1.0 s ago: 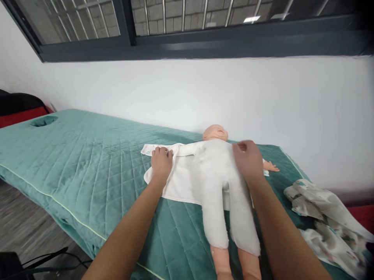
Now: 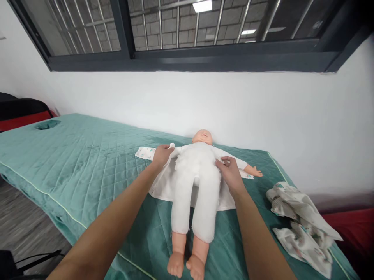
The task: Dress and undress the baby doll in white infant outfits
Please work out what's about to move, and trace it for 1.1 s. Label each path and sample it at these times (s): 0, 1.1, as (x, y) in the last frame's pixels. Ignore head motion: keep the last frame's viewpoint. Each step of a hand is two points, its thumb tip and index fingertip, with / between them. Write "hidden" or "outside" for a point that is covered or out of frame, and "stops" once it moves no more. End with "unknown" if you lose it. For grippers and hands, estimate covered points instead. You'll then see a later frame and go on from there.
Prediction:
baby doll with white cloth body: (197, 170) (185, 175)
left hand: (173, 147)/(172, 150) (194, 163)/(195, 159)
right hand: (215, 160)/(221, 158) (206, 162)/(206, 159)

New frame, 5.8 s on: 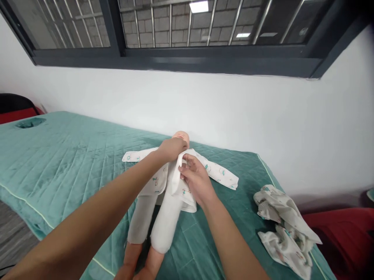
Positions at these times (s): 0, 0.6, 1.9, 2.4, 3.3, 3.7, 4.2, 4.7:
baby doll with white cloth body: (168, 177) (170, 181) (170, 181) (170, 181) (170, 181) (176, 175) (176, 168) (176, 168)
white printed baby shirt: (174, 171) (166, 168) (168, 172) (168, 172) (168, 172) (179, 166) (186, 166) (188, 167)
left hand: (186, 150)/(185, 152) (188, 149)/(181, 152) (143, 195)/(147, 181) (141, 201)/(143, 202) (145, 173)/(150, 169) (164, 150)/(173, 153) (153, 143)/(156, 143) (139, 143)/(134, 140)
right hand: (180, 166)/(183, 157) (168, 172)/(165, 162) (187, 212)/(192, 195) (188, 206)/(191, 198) unknown

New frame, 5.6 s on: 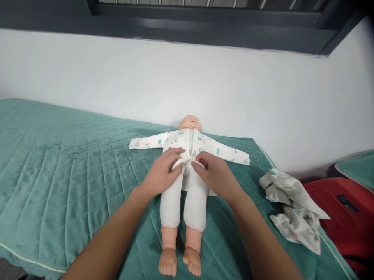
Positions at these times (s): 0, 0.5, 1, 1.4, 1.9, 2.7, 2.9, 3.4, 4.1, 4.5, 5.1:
white printed baby shirt: (189, 151) (184, 158) stops
white printed baby pants: (294, 208) (294, 208) (297, 216) hidden hidden hidden hidden hidden outside outside outside
left hand: (180, 164)/(182, 163) (129, 172)/(124, 166) (168, 215)/(175, 205) unknown
right hand: (197, 162)/(201, 167) (260, 199)/(265, 190) (297, 205)/(294, 192) outside/(271, 247) unknown

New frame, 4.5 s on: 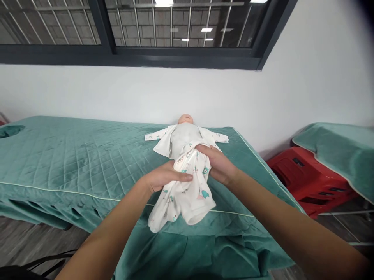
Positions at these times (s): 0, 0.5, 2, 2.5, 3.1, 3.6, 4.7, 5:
white printed baby pants: (186, 185) (186, 182) (184, 193) (190, 174) (188, 168) stops
left hand: (193, 177)/(197, 166) (194, 164)/(196, 160) (200, 179)/(199, 178) (203, 153)/(202, 154) (188, 147)/(188, 146) (182, 146)/(182, 147) (187, 153)/(186, 150) (181, 148)/(182, 147)
right hand: (195, 145)/(187, 146) (193, 158)/(185, 155) (201, 179)/(197, 176) (211, 162)/(207, 158) (204, 156)/(206, 152) (181, 150)/(182, 151) (188, 144)/(185, 144) (186, 145)/(184, 145)

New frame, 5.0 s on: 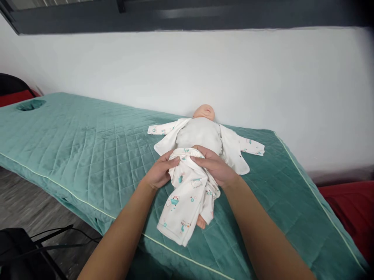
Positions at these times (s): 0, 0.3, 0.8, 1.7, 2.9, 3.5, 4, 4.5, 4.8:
white printed baby pants: (189, 191) (184, 195) (188, 188) (191, 184) (186, 212) (189, 211) (186, 191) (188, 183) (189, 185)
left hand: (182, 160)/(186, 155) (180, 151)/(183, 155) (187, 172)/(189, 166) (185, 172)/(191, 161) (170, 215)/(167, 213) (172, 202)/(168, 198) (167, 164)/(170, 159) (174, 156)/(175, 148) (170, 158)/(175, 152)
right hand: (191, 157)/(189, 155) (184, 175)/(177, 168) (187, 155)/(183, 157) (189, 159)/(182, 156) (184, 191)/(195, 188) (188, 193)/(188, 186) (187, 179)/(180, 172) (187, 167)/(181, 161) (194, 169)/(191, 162)

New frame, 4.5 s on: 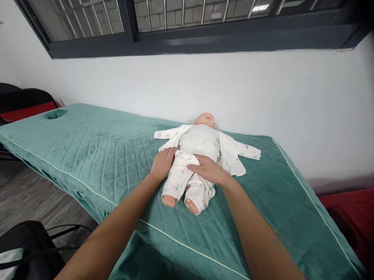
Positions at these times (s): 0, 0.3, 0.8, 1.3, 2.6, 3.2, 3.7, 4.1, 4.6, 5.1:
white printed baby pants: (188, 181) (188, 183) (190, 181) (189, 181) (196, 175) (195, 179) stops
left hand: (176, 157)/(178, 151) (172, 159)/(177, 154) (176, 156)/(179, 153) (176, 155)/(180, 153) (184, 138)/(181, 144) (185, 145)/(184, 145) (183, 144)/(177, 152) (184, 147)/(182, 149) (179, 141)/(177, 144) (183, 153)/(181, 149)
right hand: (187, 165)/(182, 161) (192, 166)/(190, 162) (195, 171)/(197, 165) (196, 158)/(196, 160) (222, 145)/(223, 144) (215, 149)/(219, 151) (216, 154)/(217, 158) (215, 155)/(219, 157) (216, 160)/(219, 155) unknown

